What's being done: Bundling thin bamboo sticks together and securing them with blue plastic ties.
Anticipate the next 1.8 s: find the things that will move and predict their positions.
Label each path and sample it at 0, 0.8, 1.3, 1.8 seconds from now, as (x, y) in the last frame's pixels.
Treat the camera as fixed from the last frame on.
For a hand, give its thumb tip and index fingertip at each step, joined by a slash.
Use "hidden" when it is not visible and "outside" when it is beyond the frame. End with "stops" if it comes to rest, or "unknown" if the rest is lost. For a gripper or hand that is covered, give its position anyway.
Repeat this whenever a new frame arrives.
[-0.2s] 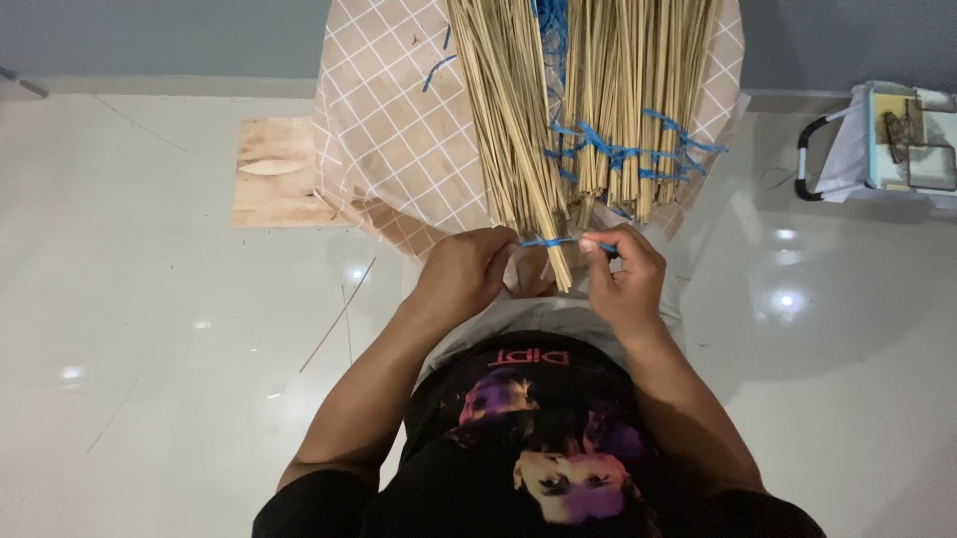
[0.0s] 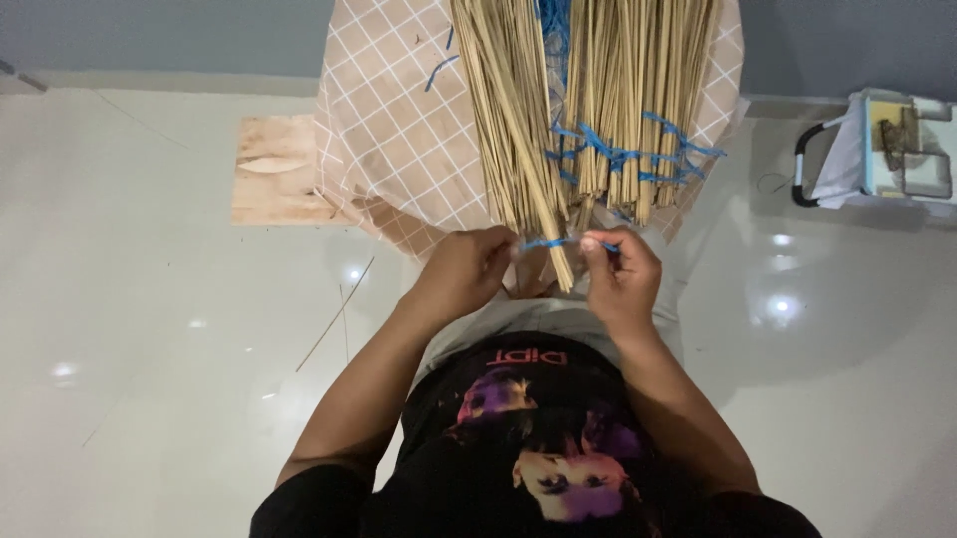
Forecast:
tied bundle of bamboo sticks: (522, 134) (314, 5) outside outside
left hand: (506, 257)/(516, 251) (440, 134)/(434, 130) (482, 184)/(472, 188) (521, 233)/(529, 205)
right hand: (586, 239)/(584, 237) (645, 267)/(622, 255) (593, 272)/(599, 247) (705, 162)/(701, 132)

